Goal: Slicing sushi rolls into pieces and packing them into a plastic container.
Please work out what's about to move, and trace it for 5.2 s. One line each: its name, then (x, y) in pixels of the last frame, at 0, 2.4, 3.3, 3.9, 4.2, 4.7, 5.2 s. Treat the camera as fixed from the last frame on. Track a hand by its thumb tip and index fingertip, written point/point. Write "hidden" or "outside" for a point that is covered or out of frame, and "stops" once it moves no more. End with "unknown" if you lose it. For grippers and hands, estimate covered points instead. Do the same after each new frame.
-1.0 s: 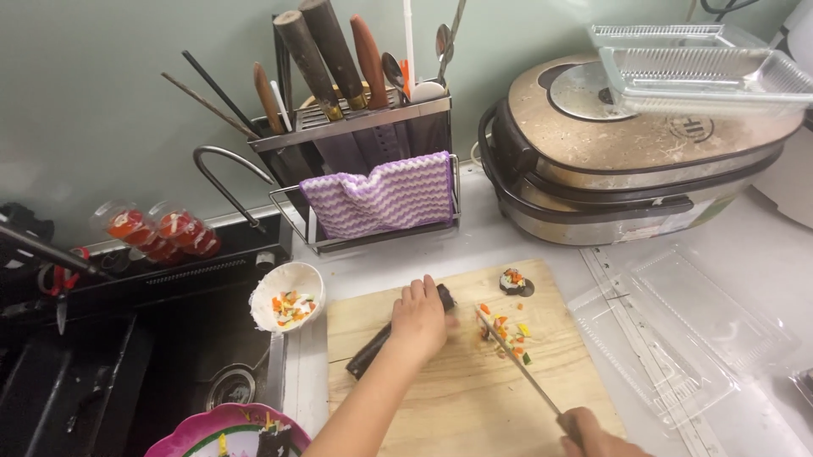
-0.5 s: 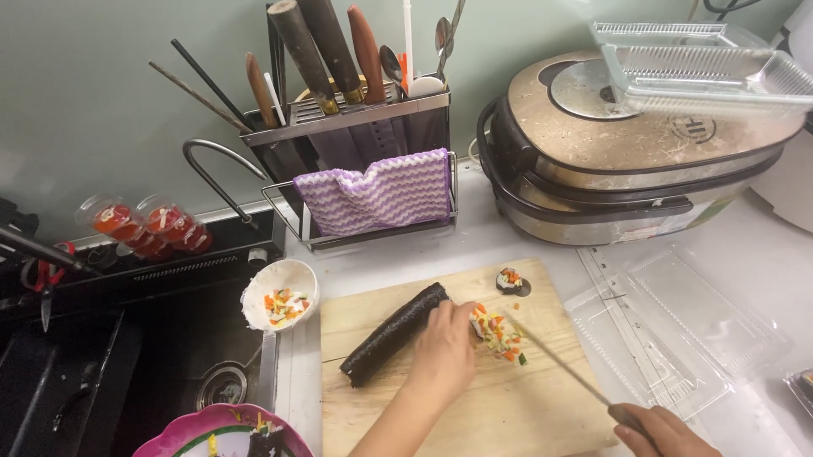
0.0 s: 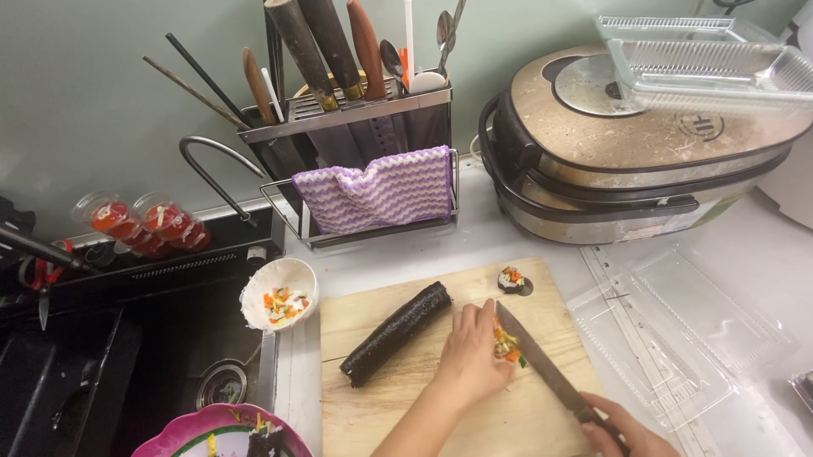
kitchen knife: (554, 378) hidden (307, 318) (367, 292) (546, 318) (537, 367) (529, 390)
pile of vegetable and rice scraps: (506, 344) (442, 316) (344, 309) (284, 304) stops
left hand: (510, 365)/(490, 301) (431, 337)/(422, 305) (269, 290)/(263, 280) (241, 292)/(238, 274) (253, 290)/(256, 272) (436, 344)/(445, 332) (483, 359)/(478, 330)

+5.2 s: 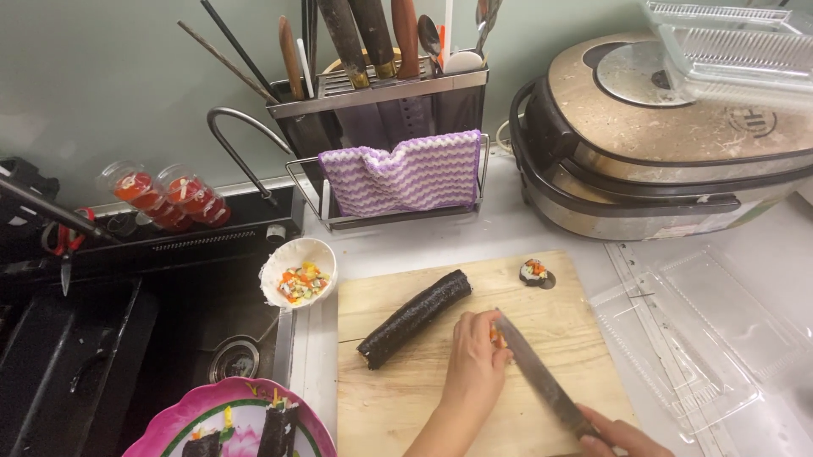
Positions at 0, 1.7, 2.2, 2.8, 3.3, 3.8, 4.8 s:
kitchen knife: (546, 383) (570, 361) (575, 359) (624, 359) (529, 347) (517, 359) (511, 345)
seaweed-wrapped sushi roll: (414, 317) (414, 317) (414, 317) (433, 323) (447, 341) stops
left hand: (503, 349)/(499, 319) (379, 266)/(374, 258) (323, 270)/(340, 263) (465, 328)/(455, 296) (491, 348)/(484, 313) (478, 351)/(480, 326) (501, 339)/(486, 323)
right hand: (586, 438)/(573, 405) (604, 422)/(604, 400) (602, 417)/(603, 392) (647, 424)/(629, 408) (547, 419)/(555, 403) (531, 431)/(542, 420) (522, 404)/(534, 407)

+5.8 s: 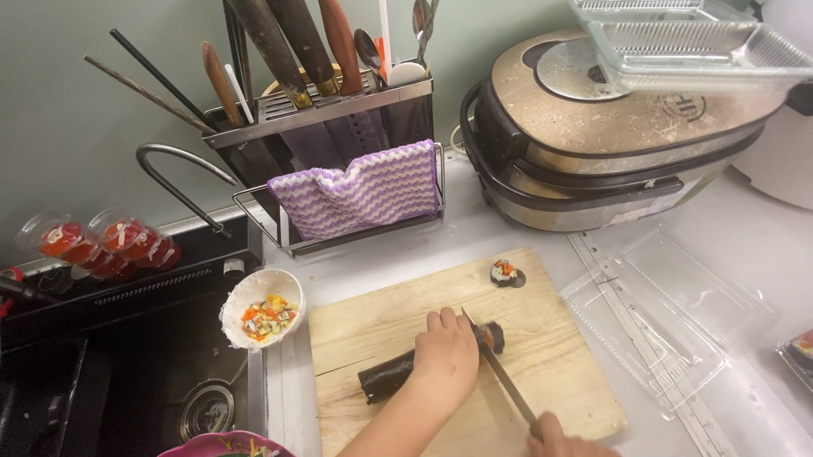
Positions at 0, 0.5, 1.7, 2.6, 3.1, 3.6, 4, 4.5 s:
kitchen knife: (500, 374) hidden (488, 360) (485, 362) (476, 355) (481, 352) (485, 349) (471, 352)
left hand: (460, 361)/(455, 332) (464, 361)/(448, 324) (459, 352)/(446, 316) (443, 353)/(440, 333) (447, 346)/(439, 331) (441, 351)/(438, 334) (434, 359)/(434, 329) (431, 357)/(434, 333)

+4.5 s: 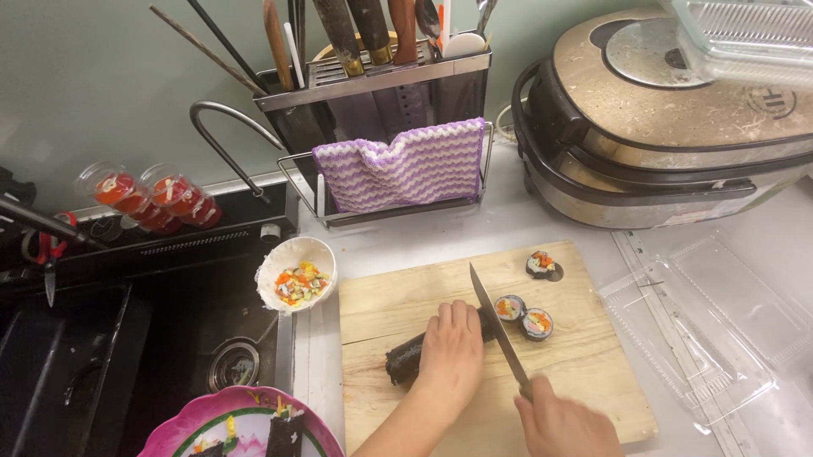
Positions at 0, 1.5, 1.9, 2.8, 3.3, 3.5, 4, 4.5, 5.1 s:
kitchen knife: (503, 339) (511, 361) (514, 330) (496, 353) (473, 322) (494, 355) (489, 353) (500, 371) (493, 343)
seaweed-wrapped sushi roll: (440, 344) (439, 350) (434, 351) (432, 355) (431, 355) (433, 357) (432, 356) (429, 356) (425, 354)
left hand: (463, 339)/(467, 316) (489, 348)/(466, 322) (475, 342)/(449, 297) (469, 349)/(454, 316) (462, 344)/(451, 310) (456, 347)/(452, 312) (456, 345)/(449, 310) (475, 349)/(449, 313) (464, 355)/(433, 300)
right hand: (520, 399)/(541, 404) (537, 419)/(559, 421) (539, 394)/(555, 401) (524, 424)/(544, 425) (497, 383)/(515, 379) (518, 424)/(536, 421) (513, 418)/(532, 419) (520, 420)/(543, 426) (522, 410)/(544, 409)

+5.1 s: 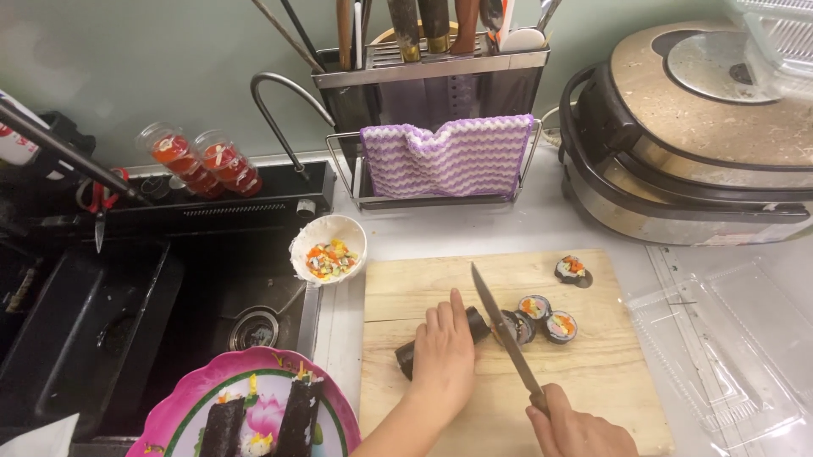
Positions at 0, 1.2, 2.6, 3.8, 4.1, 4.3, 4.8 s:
kitchen knife: (509, 341) (472, 317) (492, 353) (470, 339) (475, 343) (479, 345) (497, 341)
seaweed-wrapped sushi roll: (442, 343) (438, 339) (436, 341) (432, 347) (434, 345) (434, 355) (417, 337)
left hand: (480, 350)/(455, 291) (456, 344)/(455, 322) (459, 348)/(451, 323) (446, 343)/(448, 324) (474, 355)/(450, 329) (473, 369)/(447, 322) (442, 350)/(424, 312)
right hand: (532, 411)/(554, 413) (503, 373)/(514, 373) (525, 422)/(542, 424) (493, 399)/(508, 399) unknown

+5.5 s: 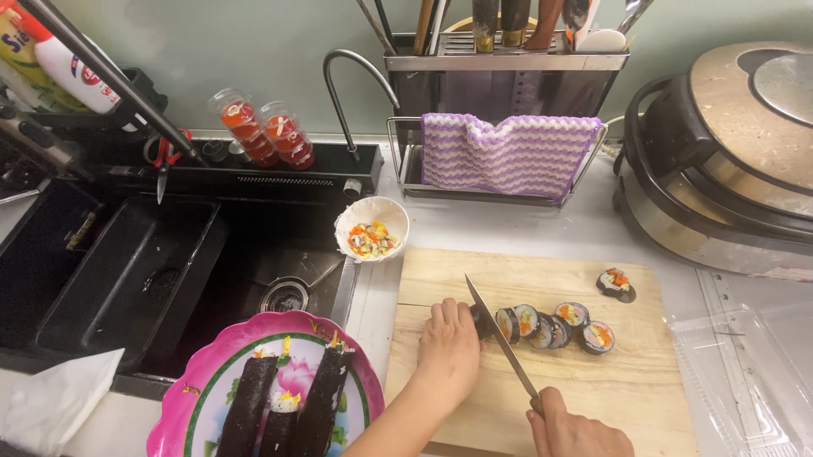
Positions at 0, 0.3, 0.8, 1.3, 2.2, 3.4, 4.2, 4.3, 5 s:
kitchen knife: (504, 347) (485, 315) (484, 321) (486, 332) (491, 353) hidden (481, 358) stops
seaweed-wrapped sushi roll: (455, 329) (457, 327) (457, 328) (455, 338) (448, 339) (449, 346) (438, 344) stops
left hand: (479, 339)/(464, 314) (462, 331)/(467, 314) (475, 338)/(465, 312) (486, 352)/(465, 325) (460, 349)/(454, 331) (476, 361)/(456, 335) (457, 359)/(441, 331) (457, 359)/(441, 332) (448, 357)/(442, 333)
right hand: (532, 414)/(554, 418) (510, 373)/(523, 376) (506, 378)/(519, 382) unknown

